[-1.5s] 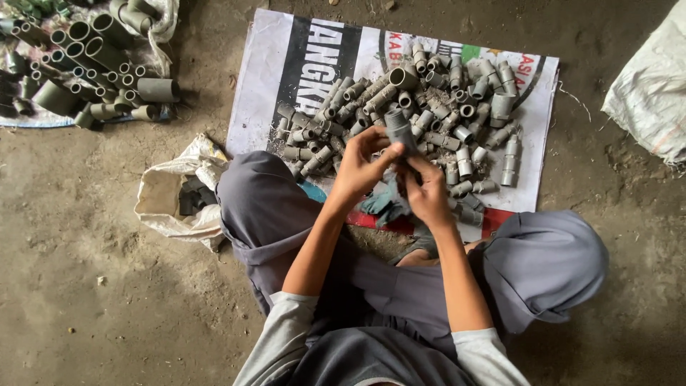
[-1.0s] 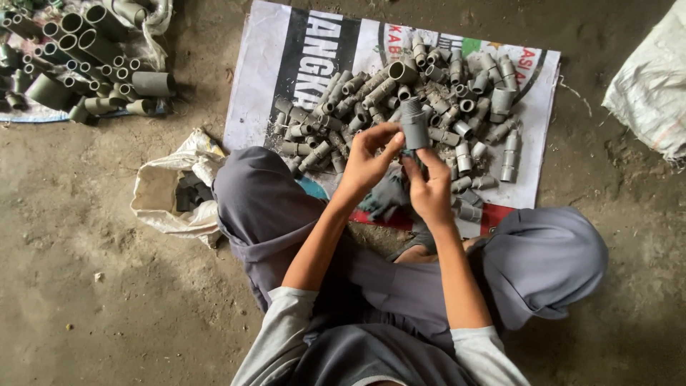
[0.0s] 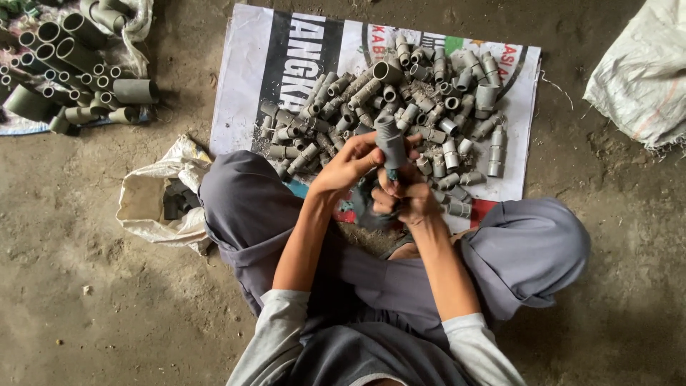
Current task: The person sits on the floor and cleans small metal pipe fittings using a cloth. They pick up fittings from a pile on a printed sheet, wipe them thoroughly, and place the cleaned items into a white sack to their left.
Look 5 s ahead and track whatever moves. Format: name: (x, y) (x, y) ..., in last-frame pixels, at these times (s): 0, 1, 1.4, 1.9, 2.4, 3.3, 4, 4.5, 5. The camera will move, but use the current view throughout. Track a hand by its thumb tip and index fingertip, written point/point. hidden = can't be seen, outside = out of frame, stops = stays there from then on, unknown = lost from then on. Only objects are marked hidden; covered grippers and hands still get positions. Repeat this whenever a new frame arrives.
gray threaded pipe fitting: (390, 143) (386, 123) (394, 159) (382, 184) (365, 118) (391, 159) (382, 160) (381, 158) (383, 165)
teal cleaning cloth: (375, 203) (373, 200) (372, 206) (374, 220) (390, 182) (411, 188) stops
left hand: (397, 149)/(413, 143) (394, 140)/(388, 127) (390, 174)/(406, 141) (375, 208)/(407, 190) (354, 129)/(375, 120) (397, 157)/(409, 155) (399, 164)/(405, 162) (399, 162)/(401, 160) (398, 168)/(399, 162)
right hand: (387, 190)/(399, 181) (381, 161)/(376, 166) (398, 201)/(394, 186) (384, 219)/(378, 185) (408, 179)/(402, 157) (424, 158)/(430, 154) (417, 157)/(428, 147) (423, 163)/(422, 153) (432, 165)/(411, 162)

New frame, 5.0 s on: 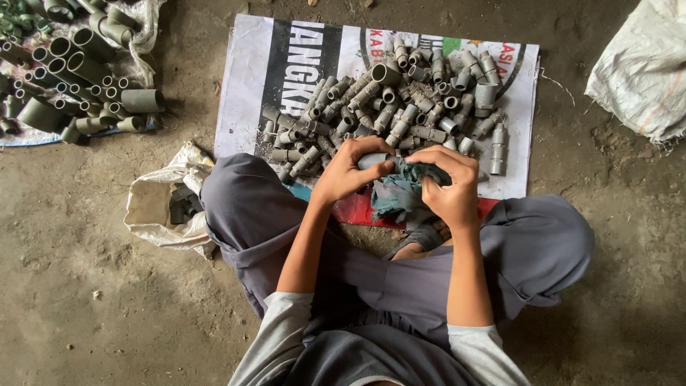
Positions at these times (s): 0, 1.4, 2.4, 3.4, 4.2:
left hand: (392, 165)/(394, 159) (388, 162)/(395, 157) (400, 169)/(398, 151) (392, 178)/(388, 145) (389, 169)/(385, 147)
right hand: (425, 161)/(403, 159) (423, 159)/(405, 158) (433, 163)/(414, 155) (402, 160)/(402, 175) (397, 162)/(396, 165)

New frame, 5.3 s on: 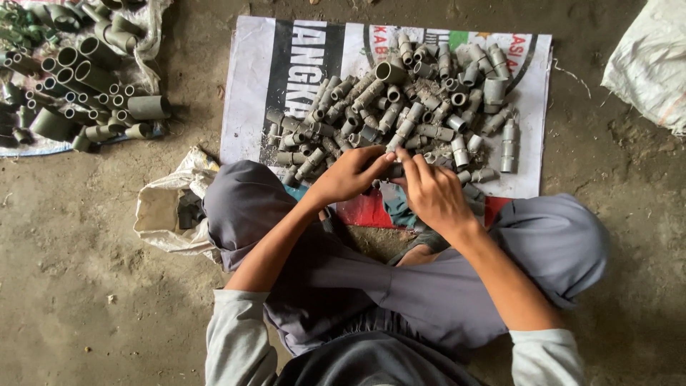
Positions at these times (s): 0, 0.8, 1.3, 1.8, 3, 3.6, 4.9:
gray threaded pipe fitting: (393, 168) (386, 152) (384, 146) (391, 148) (395, 147) (390, 153) (355, 119)
teal cleaning cloth: (402, 204) (403, 199) (401, 196) (404, 196) (403, 199) (406, 204) (403, 187)
left hand: (398, 156)/(388, 173) (392, 153)/(395, 147) (384, 153)/(387, 153) (388, 157)/(400, 146) (403, 159)/(409, 144) (390, 167)/(410, 133) (356, 124)/(353, 115)
right hand: (394, 176)/(402, 156) (403, 177)/(409, 173) (408, 170)/(402, 173) (411, 171)/(409, 183) (416, 161)/(418, 179) (407, 171)/(402, 189) (406, 169)/(409, 162)

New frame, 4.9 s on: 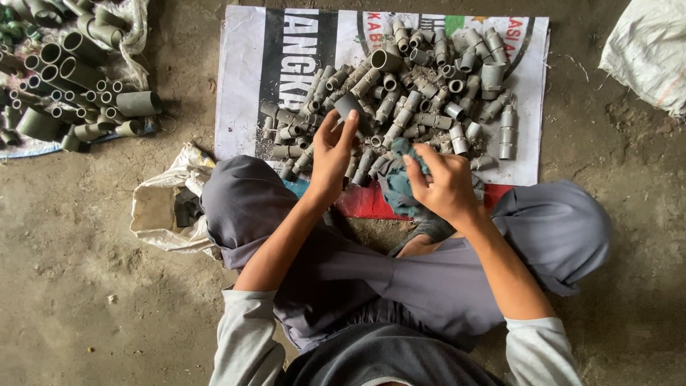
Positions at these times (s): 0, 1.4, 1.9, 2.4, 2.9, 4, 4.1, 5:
gray threaded pipe fitting: (352, 112) (387, 133) (368, 122) (364, 129) (361, 129) (355, 103) (359, 101) (391, 115)
teal cleaning cloth: (403, 180) (399, 178) (411, 166) (436, 155) (437, 150) (408, 198) (402, 197) (399, 179)
left hand: (353, 117)/(350, 108) (383, 138)/(378, 109) (364, 130)/(360, 92) (417, 172)/(414, 170) (407, 166)/(397, 165) (342, 100)/(335, 59) (339, 96)/(353, 60) (377, 121)/(383, 92)
right hand: (405, 161)/(409, 154) (407, 154)/(410, 146) (431, 144)/(434, 136) (463, 134)/(474, 123) (467, 140)/(468, 140) (446, 137)/(433, 129) (406, 150)/(410, 141) (401, 121)/(406, 121)

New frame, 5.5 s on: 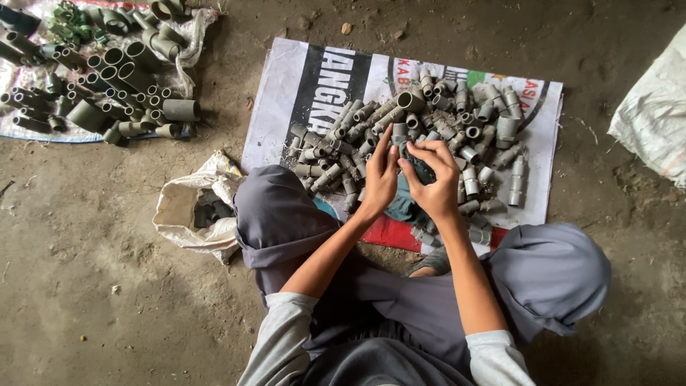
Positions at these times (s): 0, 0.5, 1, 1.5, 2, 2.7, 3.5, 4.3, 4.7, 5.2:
gray threaded pipe fitting: (400, 137) (399, 137) (414, 137) (414, 134) (408, 137) (406, 137) (405, 141) (149, 221) hidden hidden
teal cleaning cloth: (411, 193) (409, 191) (414, 189) (415, 190) (417, 189) (408, 192) (409, 189) (398, 215) (430, 206) (395, 221)
left hand: (395, 148)/(392, 122) (395, 148)/(392, 122) (407, 139)/(414, 115) (412, 150)/(409, 127) (404, 143)/(406, 129) (403, 146)/(404, 132) (416, 155)/(405, 145) (167, 230)/(155, 236) (190, 235)/(178, 223) (223, 203)/(217, 184)
right hand: (400, 157)/(407, 146) (407, 157)/(404, 153) (429, 146)/(430, 143) (421, 148)/(423, 147) (425, 155)/(426, 152) (419, 152)/(420, 149) (426, 148)/(426, 147) (441, 188)/(436, 182) (523, 194)/(513, 189) unknown

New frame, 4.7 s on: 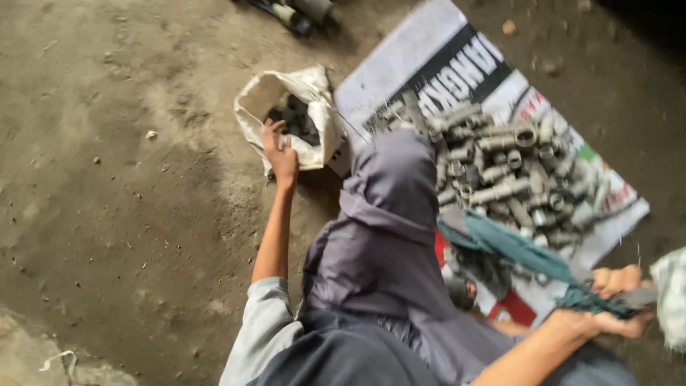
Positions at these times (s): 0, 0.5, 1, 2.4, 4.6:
teal cleaning cloth: (531, 261) (518, 263) (499, 268) (483, 221) outside
left hand: (284, 142)/(280, 123) (398, 155)/(404, 133) (427, 178)/(421, 183) (423, 213)/(428, 219) (635, 333)/(638, 328)

